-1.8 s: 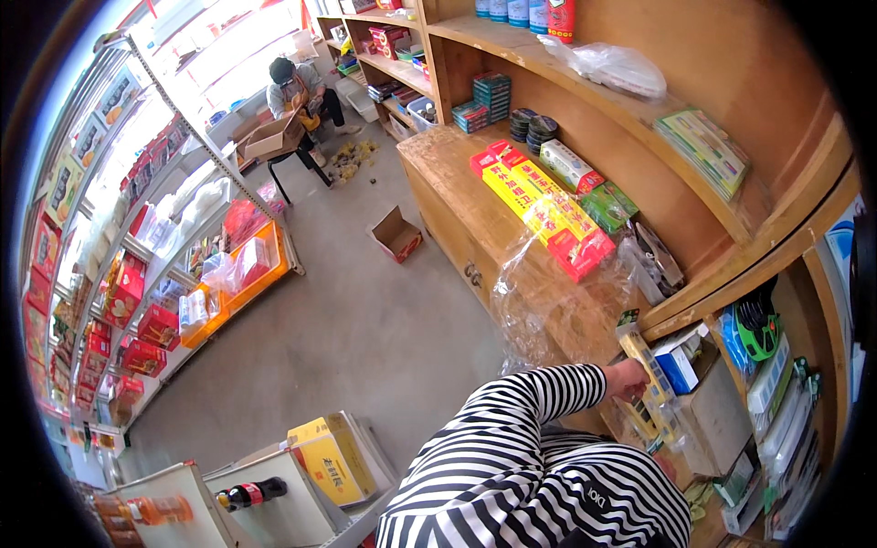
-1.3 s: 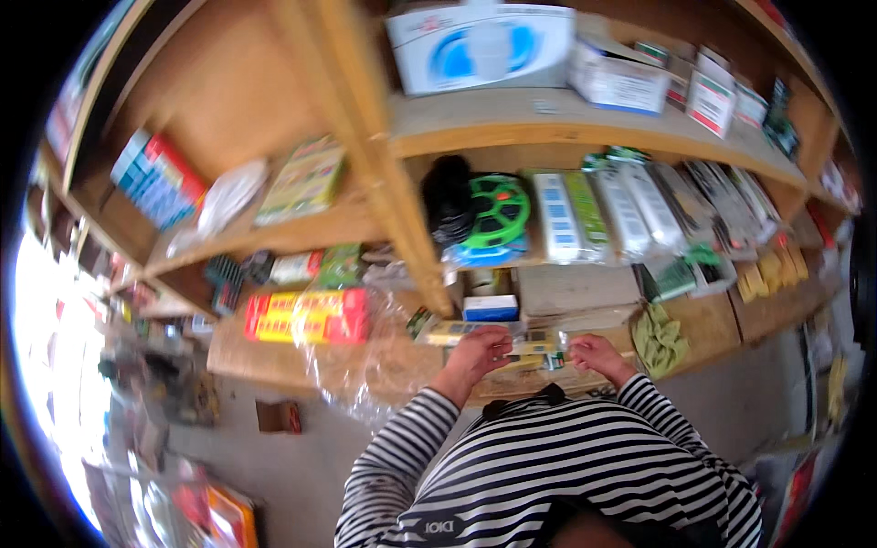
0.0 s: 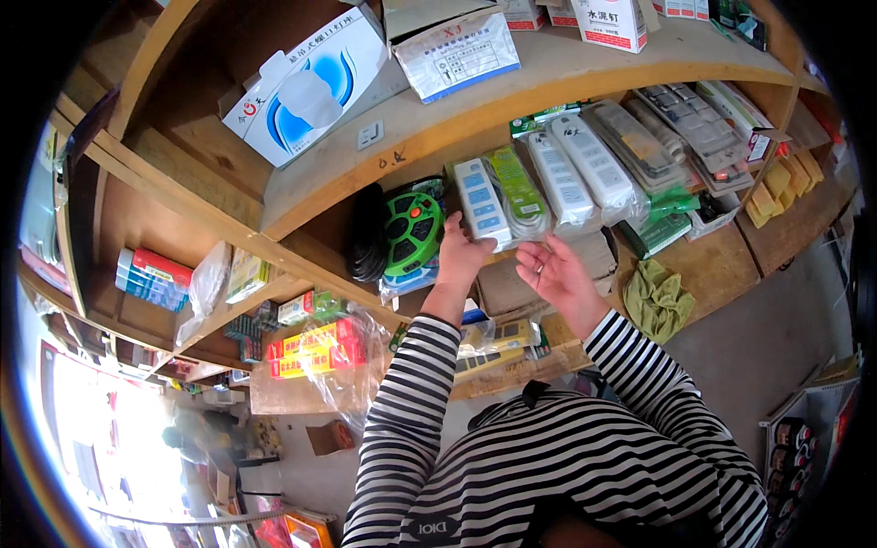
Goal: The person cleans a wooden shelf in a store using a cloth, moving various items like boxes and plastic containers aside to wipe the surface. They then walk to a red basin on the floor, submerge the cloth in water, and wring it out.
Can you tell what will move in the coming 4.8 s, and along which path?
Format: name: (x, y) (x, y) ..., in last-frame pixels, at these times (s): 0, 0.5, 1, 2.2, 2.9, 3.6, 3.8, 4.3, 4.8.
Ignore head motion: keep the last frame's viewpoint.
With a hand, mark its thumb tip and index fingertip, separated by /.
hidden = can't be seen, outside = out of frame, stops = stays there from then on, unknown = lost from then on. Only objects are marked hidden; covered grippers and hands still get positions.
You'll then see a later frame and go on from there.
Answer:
power strip with blue sockets in lime-green pack: (499, 199) (495, 196) (601, 330) (594, 326) stops
white power strip in clear bag: (558, 177) (558, 177) (558, 177) (558, 177) (561, 169) (536, 196) (519, 221) (455, 308) (448, 355)
white power strip in clear bag: (593, 163) (593, 163) (593, 163) (593, 163) (593, 163) (593, 163) (593, 163) (574, 165) (553, 169)
olive-green cloth: (658, 300) (658, 300) (658, 300) (665, 291) (663, 295) (689, 280) stops
left hand: (490, 237)/(456, 212) (469, 221)/(475, 214) (539, 366)/(560, 336) (547, 233)/(544, 222) (559, 181)/(557, 182) (537, 231)/(539, 210) (517, 280)/(518, 246) (456, 367)/(462, 321) (432, 405)/(444, 368)
right hand: (547, 235)/(535, 240) (565, 216)/(534, 218) (614, 358)/(601, 338) (657, 316)/(666, 304) (695, 284)/(697, 282) (638, 240)/(630, 233) (632, 213)/(624, 214) (607, 175)/(607, 181) (591, 188)/(592, 185)

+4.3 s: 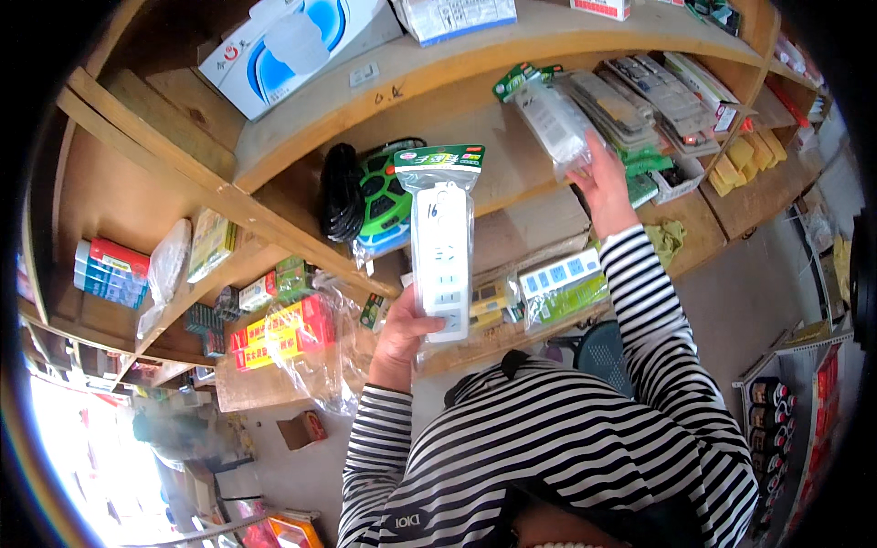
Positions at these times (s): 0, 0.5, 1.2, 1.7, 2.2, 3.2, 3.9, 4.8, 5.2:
white power strip in clear bag: (443, 260) (433, 316) (565, 284) (572, 267) (588, 261) (620, 246) stops
white power strip in clear bag: (552, 123) (534, 124) (676, 310) (608, 322) (565, 272) (572, 272) (560, 275) stops
white power strip in clear bag: hidden (575, 123) (575, 123) (575, 123) (575, 123) (575, 123) (574, 121) (605, 236) (687, 274)
left hand: (445, 326)/(446, 278) (419, 374)/(426, 333) (551, 304)/(558, 285) (535, 279)/(536, 260) (545, 301)/(560, 273) (564, 299)/(571, 268) (567, 129)/(558, 132) (563, 277)/(575, 252) (580, 297)/(581, 291)
right hand: (585, 132)/(584, 140) (570, 144)/(570, 143) (706, 356)/(705, 341) (656, 324)/(650, 312) (601, 246)/(600, 228) (632, 254)/(646, 229) (663, 194)/(650, 194) (601, 267)/(594, 245) (681, 281)/(679, 277)

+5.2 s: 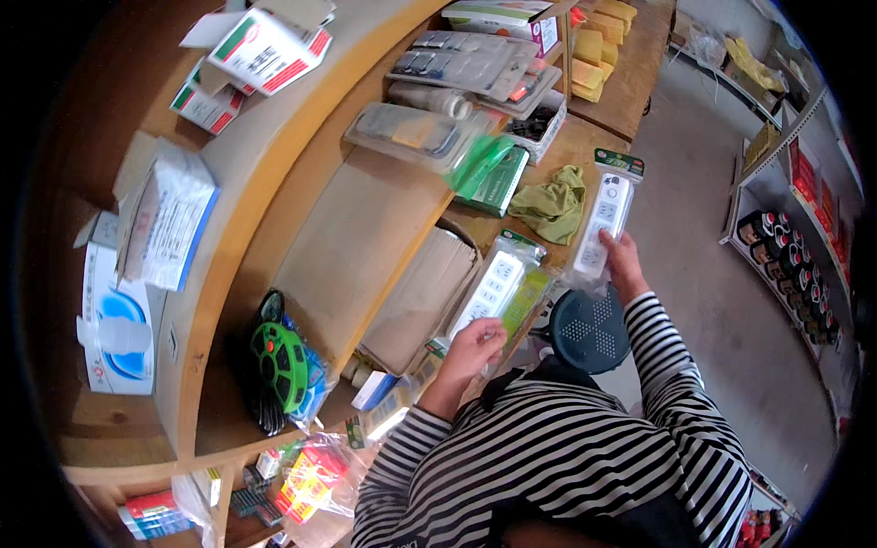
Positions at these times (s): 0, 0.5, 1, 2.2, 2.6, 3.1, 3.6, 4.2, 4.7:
white power strip in clear bag: (603, 223) (583, 215) (529, 275) (350, 443) (342, 479) (335, 453) (371, 446) (361, 467) (387, 450)
olive-green cloth: (551, 203) (551, 203) (551, 203) (438, 282) (315, 322) (337, 302) (293, 414) (421, 397) (291, 431)
left hand: (503, 336)/(503, 325) (511, 307)/(508, 298) (529, 275)/(537, 262) (371, 453)/(348, 405) (357, 481)/(332, 446) (336, 458)/(331, 413) (351, 421)/(334, 375) (376, 476)/(356, 407) (306, 411)/(318, 371)
right hand: (601, 232)/(598, 226) (585, 225)/(577, 223) (557, 269)/(548, 278) (465, 192)/(443, 180) (304, 309)/(302, 288) (338, 331)/(331, 318) (319, 430)/(290, 411) (371, 383)/(384, 386) (317, 428)/(284, 404)

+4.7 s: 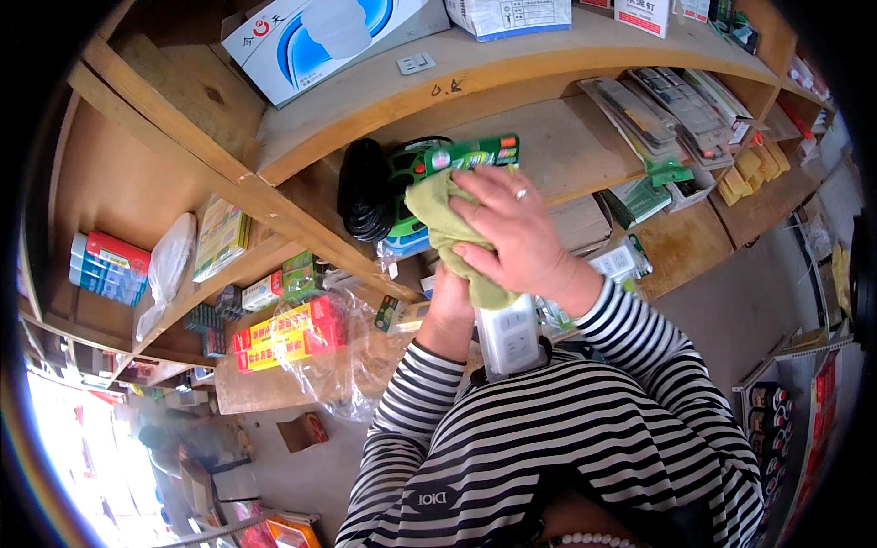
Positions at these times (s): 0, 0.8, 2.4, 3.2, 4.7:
white power strip in clear bag: (504, 315) (457, 240) (429, 311) (425, 311) (422, 315)
olive-green cloth: (452, 226) (508, 285) (513, 162) (516, 145) hidden
left hand: (445, 232)/(477, 211) (411, 209)/(437, 193) (376, 283)/(414, 263) (371, 288)/(411, 265) (371, 287)/(409, 268)
right hand: (474, 243)/(468, 198) (501, 296)/(504, 256) (481, 175)/(475, 168) (465, 158)/(458, 155) (568, 122)/(570, 124)

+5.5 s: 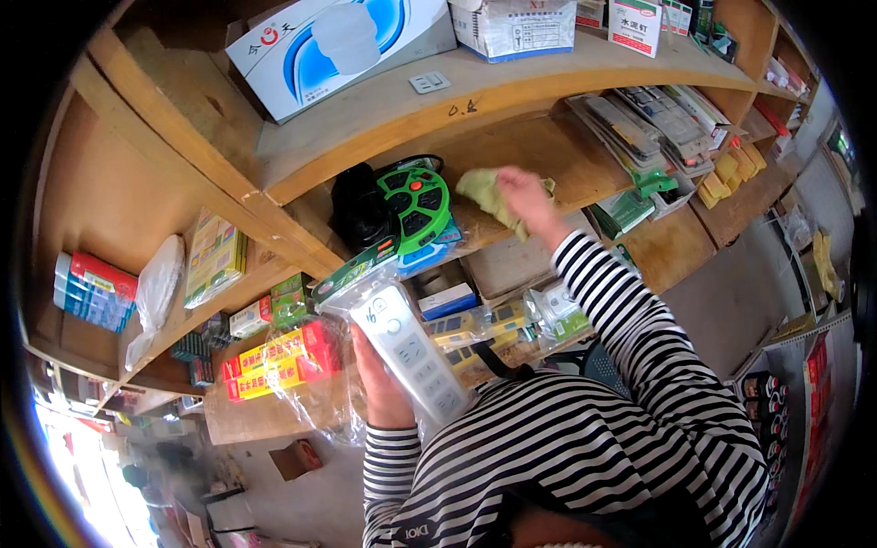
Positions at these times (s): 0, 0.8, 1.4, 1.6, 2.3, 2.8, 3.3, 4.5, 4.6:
white power strip in clear bag: (408, 351) (436, 345) (456, 308) (455, 289) (476, 298) (528, 309) (517, 278) hidden hidden
olive-green cloth: (493, 193) (477, 199) (557, 163) (540, 159) (571, 177) (571, 182) (569, 180) (648, 186) (648, 187)
left hand: (349, 327)/(389, 301) (375, 316)/(417, 293) (421, 288)/(431, 278) (412, 271)/(428, 264) (430, 277)/(460, 258) (536, 306)/(539, 278) (506, 263)/(495, 238) (613, 136)/(605, 144) (615, 135)/(608, 141)
right hand: (494, 185)/(488, 179) (462, 230)/(462, 217) (566, 158)/(567, 152) (547, 131)/(549, 125) (579, 168)/(587, 167) (577, 176)/(586, 175) (572, 179)/(581, 178) (656, 177)/(649, 169) (656, 178)/(649, 169)

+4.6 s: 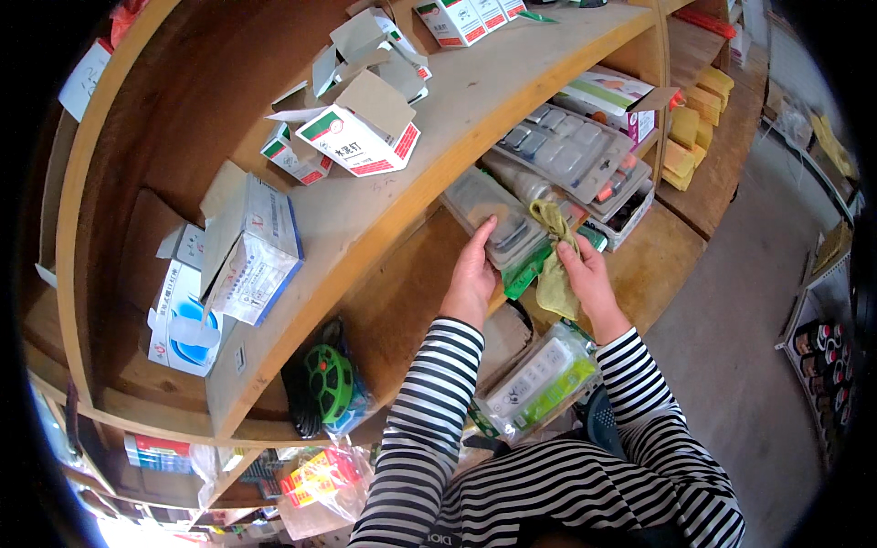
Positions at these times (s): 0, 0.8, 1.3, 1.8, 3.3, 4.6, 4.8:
olive-green cloth: (555, 260) (575, 239) (467, 243) (484, 219) (457, 246) (619, 375) (623, 412)
stack of clear plastic cases and green packets: (493, 222) (412, 312) (385, 358) (390, 356) (387, 362) (486, 410) (555, 388)
left hand: (490, 218)/(497, 218) (401, 342)/(417, 317) (393, 399)/(399, 367) (392, 390)/(401, 365) (391, 397)/(400, 369) (469, 433)/(492, 394) (546, 399)/(562, 378)
right hand: (559, 246)/(553, 232) (576, 231)/(569, 214) (463, 234)/(453, 225) (466, 191)/(473, 174) (424, 227)/(414, 210) (618, 351)/(622, 334) (628, 386)/(629, 372)

